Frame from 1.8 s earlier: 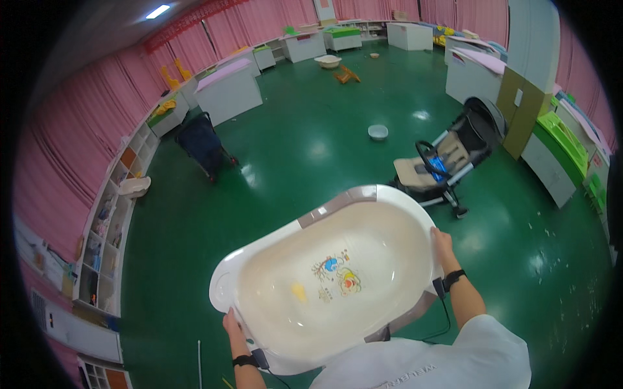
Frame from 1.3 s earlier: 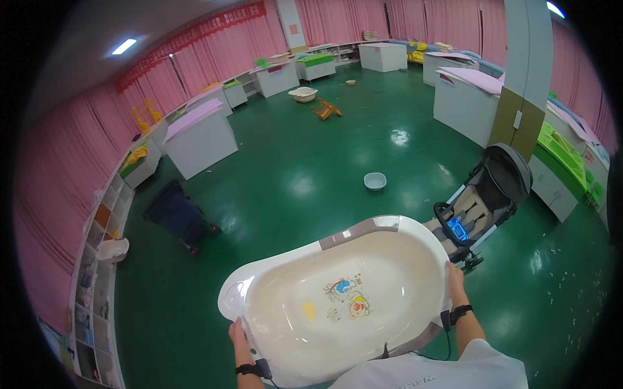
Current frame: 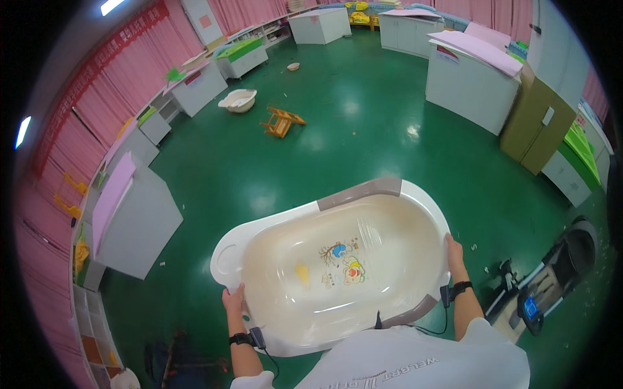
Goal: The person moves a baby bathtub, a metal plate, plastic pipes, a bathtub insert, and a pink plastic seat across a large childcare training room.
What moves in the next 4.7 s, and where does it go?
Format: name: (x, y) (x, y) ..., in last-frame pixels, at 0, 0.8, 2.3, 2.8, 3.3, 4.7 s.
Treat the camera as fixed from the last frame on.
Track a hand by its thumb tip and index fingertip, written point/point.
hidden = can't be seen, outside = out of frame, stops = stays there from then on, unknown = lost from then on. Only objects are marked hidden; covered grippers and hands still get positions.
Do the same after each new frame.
cream baby bathtub with cartoon print: (336, 266) (300, 129) (293, 54) (291, 45) (294, 38) (285, 27)
left hand: (240, 284)/(235, 287) (238, 160)/(231, 165) (262, 63)/(254, 68) (263, 55)/(257, 59) (271, 45)/(266, 50) (268, 35)/(265, 37)
right hand: (448, 235)/(443, 243) (370, 99)/(372, 109) (333, 45)/(333, 50) (322, 35)/(323, 39) (320, 29)/(322, 32) (303, 20)/(304, 22)

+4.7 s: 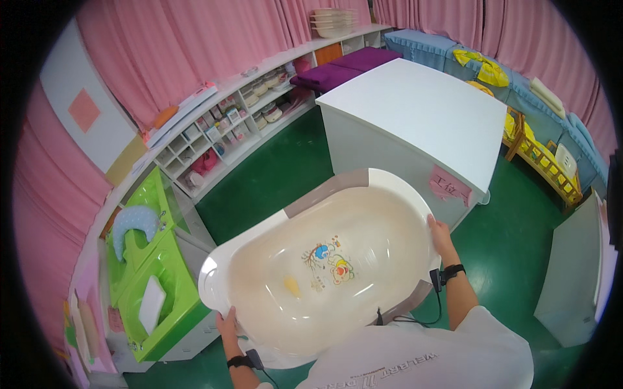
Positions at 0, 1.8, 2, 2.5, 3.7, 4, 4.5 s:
cream baby bathtub with cartoon print: (323, 267) (283, 79) (285, 68) (285, 69) (282, 66) (287, 61) (287, 61)
left hand: (233, 311)/(226, 310) (237, 69)/(232, 73) (241, 55)/(238, 59) (249, 60)/(245, 63) (259, 71)/(258, 72) (258, 70)/(261, 72) (268, 51)/(270, 51)
right hand: (431, 217)/(427, 226) (319, 45)/(320, 44) (318, 37)/(319, 36) (310, 36)/(312, 39) (320, 65)/(321, 67) (327, 87)/(329, 89) (317, 102)/(319, 103)

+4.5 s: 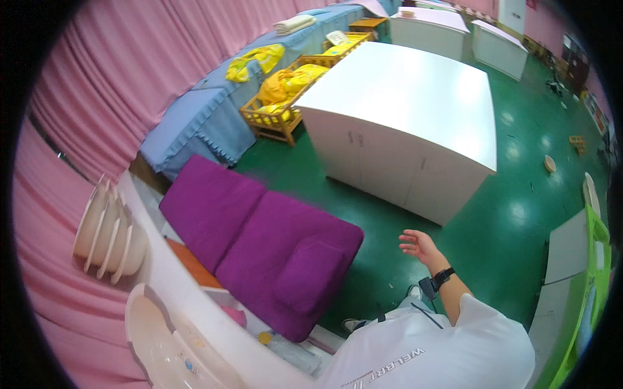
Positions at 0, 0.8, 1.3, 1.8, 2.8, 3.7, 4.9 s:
bear-shaped divided metal plate: hidden hidden hidden (291, 109) (291, 109) (295, 114) (288, 88)
left hand: outside (308, 205)/(310, 206) (304, 171)/(307, 171) (264, 147)/(267, 147) (256, 119)/(257, 121) (287, 119)/(286, 122) (281, 88)/(282, 89)
right hand: (412, 232)/(406, 233) (447, 194)/(440, 195) (388, 125)/(384, 129) (328, 105)/(324, 109) (300, 99)/(301, 104) (301, 108)/(306, 110) (291, 87)/(294, 88)

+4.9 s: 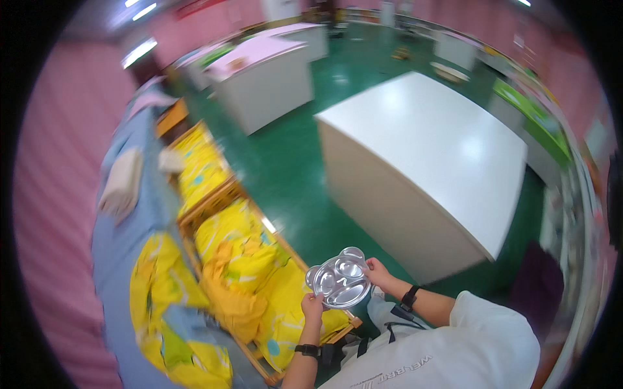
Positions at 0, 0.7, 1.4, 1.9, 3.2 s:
bear-shaped divided metal plate: (340, 280) (363, 283) (460, 232) (510, 191) (579, 272)
left hand: (322, 295)/(319, 295) (345, 265)/(342, 264) (448, 213)/(445, 212) (502, 172)/(501, 171) (584, 257)/(583, 257)
right hand: (363, 269)/(364, 265) (378, 305)/(384, 302) (474, 253)/(476, 253) (520, 209)/(520, 211) (579, 280)/(576, 284)

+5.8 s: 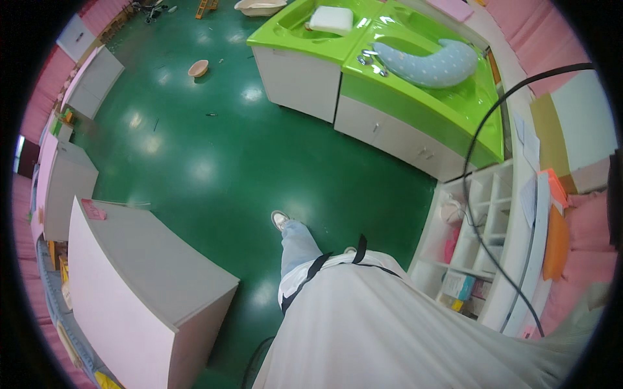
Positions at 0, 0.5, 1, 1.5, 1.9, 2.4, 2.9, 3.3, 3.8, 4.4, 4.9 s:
left hand: (48, 135)/(56, 126) (57, 95)/(63, 89) (60, 74)/(66, 70) (61, 64)/(65, 62) unknown

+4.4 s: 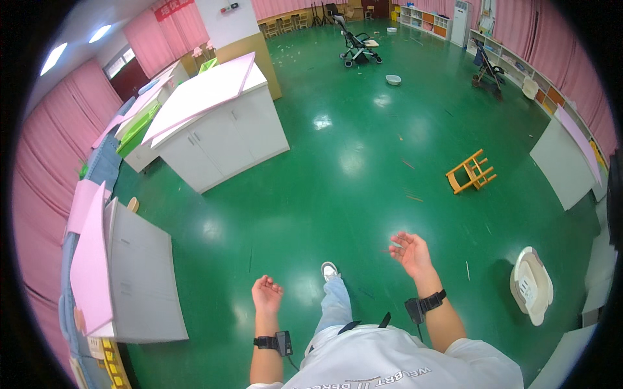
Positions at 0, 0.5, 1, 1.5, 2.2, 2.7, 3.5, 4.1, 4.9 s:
left hand: (263, 276)/(265, 278) (279, 160)/(280, 161) (286, 112)/(288, 112) (292, 80)/(292, 80) (285, 54)/(285, 53) (285, 45)/(285, 45) (298, 31)/(298, 31) (309, 24)/(310, 25) (318, 18)/(319, 18)
right hand: (409, 234)/(401, 235) (407, 149)/(402, 150) (373, 93)/(370, 94) (353, 65)/(351, 65) (338, 42)/(337, 43) (327, 35)/(326, 35) (326, 23)/(325, 24) (335, 20)/(335, 22) (342, 14)/(342, 15)

